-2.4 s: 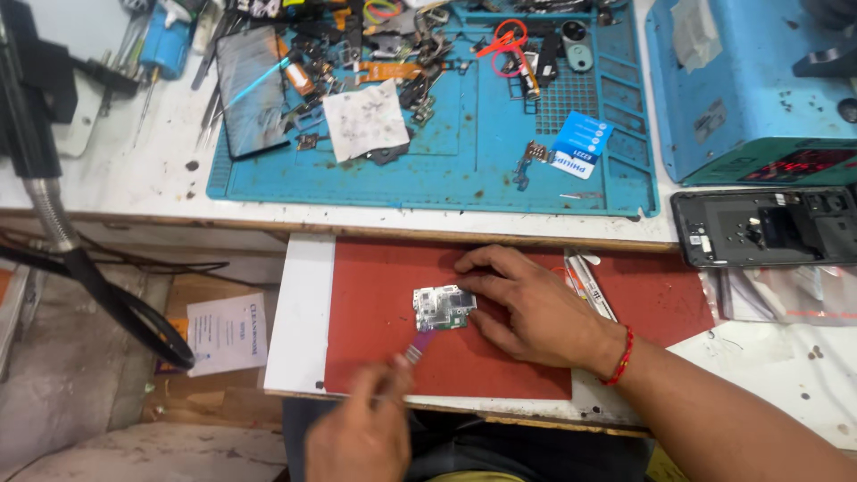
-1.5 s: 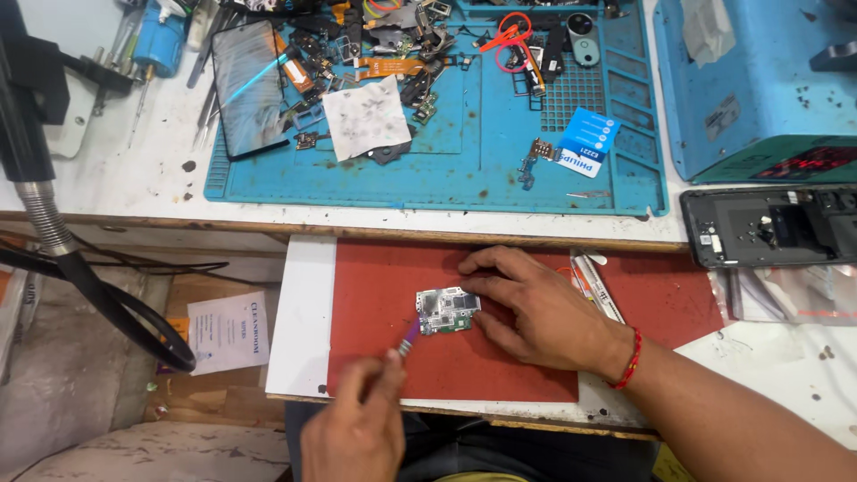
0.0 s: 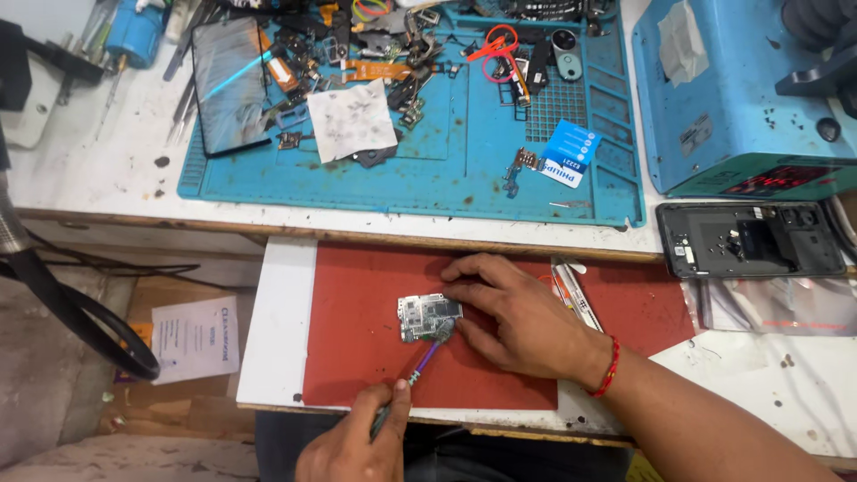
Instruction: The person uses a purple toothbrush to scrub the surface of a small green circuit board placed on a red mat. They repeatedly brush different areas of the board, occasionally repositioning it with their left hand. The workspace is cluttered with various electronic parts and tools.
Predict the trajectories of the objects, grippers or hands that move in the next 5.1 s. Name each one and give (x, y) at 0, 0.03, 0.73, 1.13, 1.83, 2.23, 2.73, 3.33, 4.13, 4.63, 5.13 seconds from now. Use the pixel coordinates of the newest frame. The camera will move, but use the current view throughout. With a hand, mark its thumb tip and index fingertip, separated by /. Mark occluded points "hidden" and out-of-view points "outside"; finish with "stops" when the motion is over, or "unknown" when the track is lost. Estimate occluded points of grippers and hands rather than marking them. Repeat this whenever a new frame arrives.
purple toothbrush: (416, 374) (411, 368) (404, 364) (411, 363) (397, 371) (383, 335) (385, 329) (441, 361) (436, 352) (468, 348) (439, 327)
small green circuit board: (430, 317) (430, 314) (433, 314) (433, 314) (430, 319) (428, 313) (424, 312) (411, 318) (425, 322) (424, 315) (425, 313)
left hand: (374, 401)/(386, 364) (374, 399)/(386, 363) (378, 400)/(385, 369) (382, 405)/(394, 366) (379, 417)/(384, 377) (378, 388)/(383, 362) (382, 373)/(380, 348) (428, 407)/(430, 394) (423, 353)/(385, 308) stops
right hand: (463, 326)/(447, 290) (462, 326)/(446, 290) (468, 328)/(452, 291) (467, 327)/(449, 291) (462, 329)/(444, 294) (457, 325)/(450, 287) (454, 327)/(446, 282) (454, 403)/(429, 379) (485, 416)/(449, 348) (506, 413)/(481, 337) (488, 393)/(453, 326)

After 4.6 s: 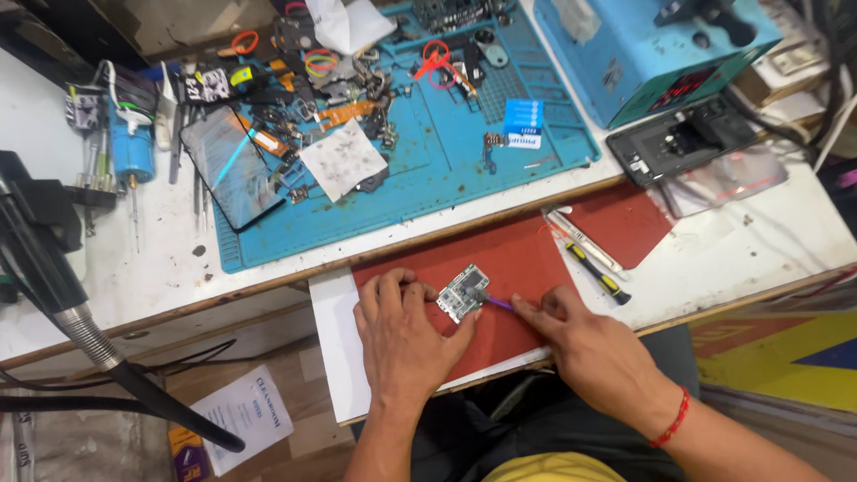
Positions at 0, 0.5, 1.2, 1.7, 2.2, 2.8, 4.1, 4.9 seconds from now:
purple toothbrush: (503, 305) (477, 297) (485, 289) (488, 283) (478, 293) (468, 293) (483, 294) (485, 284)
small green circuit board: (463, 292) (462, 292) (469, 293) (464, 294) (468, 290) (455, 277) (464, 286) (466, 287)
left hand: (473, 318)/(430, 301) (470, 317)/(427, 302) (475, 322)/(434, 304) (473, 324)/(435, 306) (474, 319)/(435, 289) (465, 317)/(425, 277) (466, 316)/(429, 293) (468, 316)/(433, 291)
right hand: (551, 339)/(510, 293) (533, 330)/(487, 292) (539, 322)/(494, 287) (555, 315)/(501, 275) (534, 318)/(489, 285) (532, 324)/(478, 291) (540, 326)/(491, 289) (539, 314)/(495, 281)

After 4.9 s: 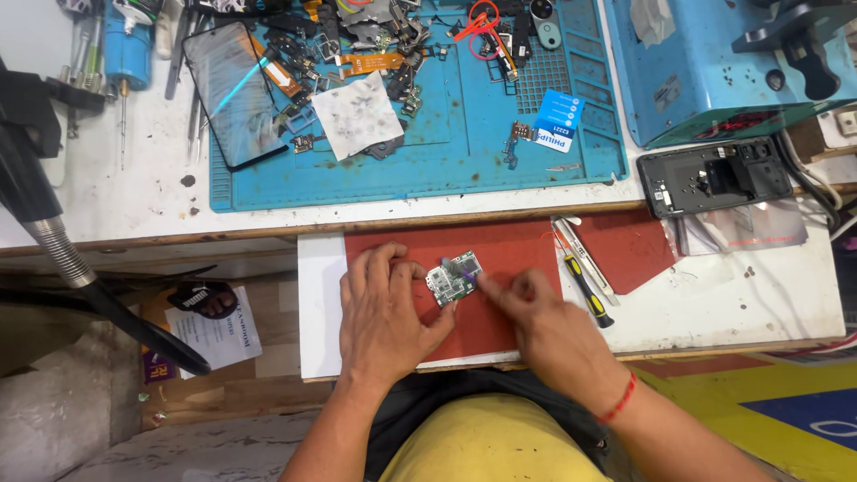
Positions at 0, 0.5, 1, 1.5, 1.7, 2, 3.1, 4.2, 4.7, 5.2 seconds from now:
purple toothbrush: (474, 277) (472, 298) (472, 282) (472, 266) (471, 282) (463, 287) (464, 287) (481, 291) (452, 277) (461, 291)
right hand: (522, 319)/(485, 277) (525, 342)/(482, 290) (532, 352)/(478, 306) (529, 327)/(481, 276) (520, 325)/(473, 279) (520, 330)/(477, 282) (523, 321)/(477, 277) (540, 329)/(490, 284) (515, 326)/(467, 280) (522, 322)/(475, 280)

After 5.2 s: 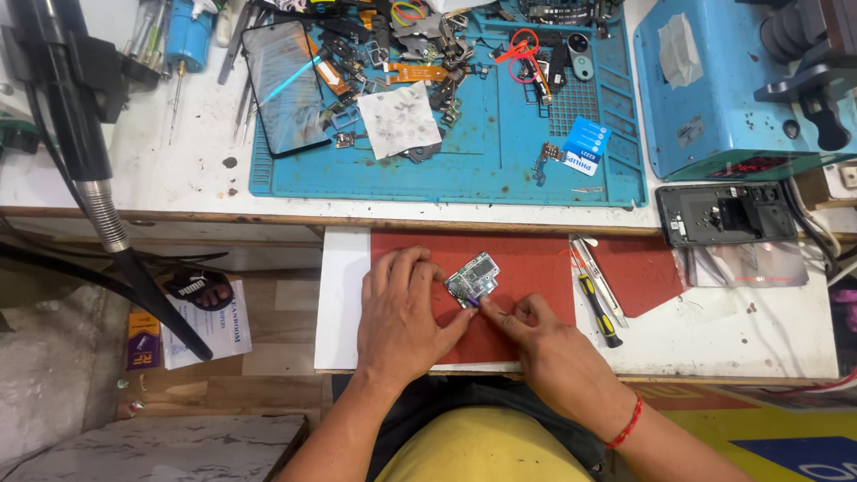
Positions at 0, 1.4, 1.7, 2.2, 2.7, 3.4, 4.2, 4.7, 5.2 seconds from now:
purple toothbrush: (474, 303) (482, 289) (490, 269) (488, 290) (481, 306) (475, 291) (493, 284) (492, 280) (474, 274)
right hand: (530, 341)/(489, 294) (529, 330)/(493, 283) (531, 326)/(496, 279) (538, 328)/(499, 283) (535, 343)/(489, 296) (527, 337)/(489, 284) (538, 330)/(507, 278) (534, 327)/(497, 281) (519, 326)/(486, 280)

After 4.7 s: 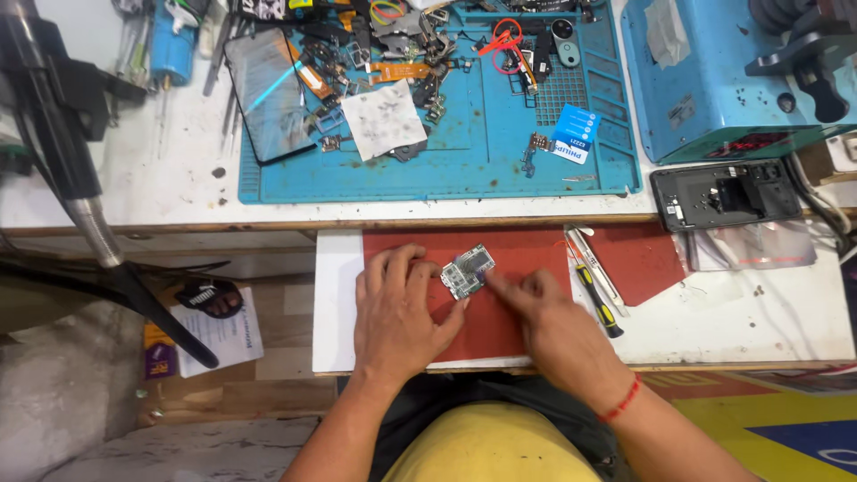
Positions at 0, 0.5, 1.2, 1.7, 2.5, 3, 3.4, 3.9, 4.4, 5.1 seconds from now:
purple toothbrush: (483, 272) (464, 266) (482, 263) (487, 265) (476, 271) (488, 272) (472, 294) (467, 299) (476, 300) (485, 284)
right hand: (528, 316)/(488, 273) (512, 316)/(476, 272) (523, 319)/(487, 268) (526, 328)/(485, 273) (529, 318)/(489, 263) (532, 321)/(495, 269) (527, 341)/(486, 284) (524, 337)/(482, 289) (529, 334)/(486, 290) (530, 330)/(491, 283)

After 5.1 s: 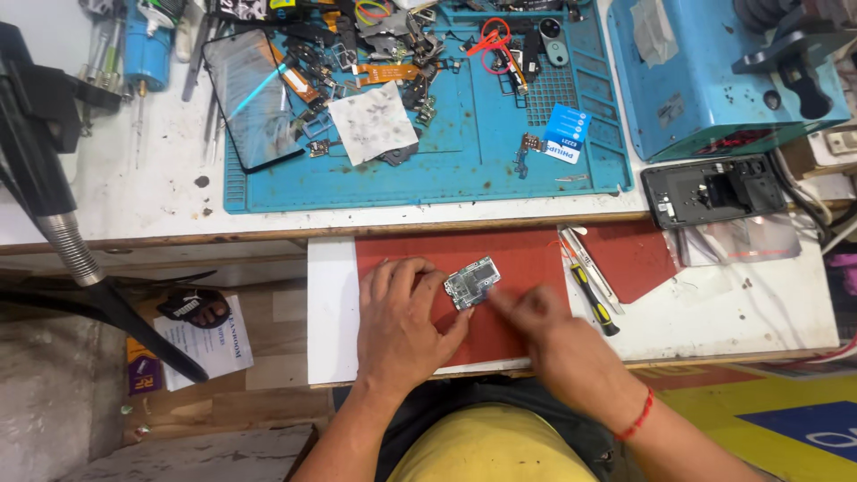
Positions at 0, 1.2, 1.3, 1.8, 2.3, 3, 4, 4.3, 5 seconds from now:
purple toothbrush: (486, 291) (498, 297) (500, 302) (477, 300) (474, 313) (470, 300) (485, 293) (490, 272) (493, 273)
right hand: (533, 335)/(493, 289) (550, 343)/(506, 295) (549, 340)/(503, 290) (529, 332)/(489, 290) (534, 343)/(482, 294) (530, 335)/(489, 286) (536, 326)/(495, 278) (536, 324)/(495, 277) (540, 330)/(494, 278)

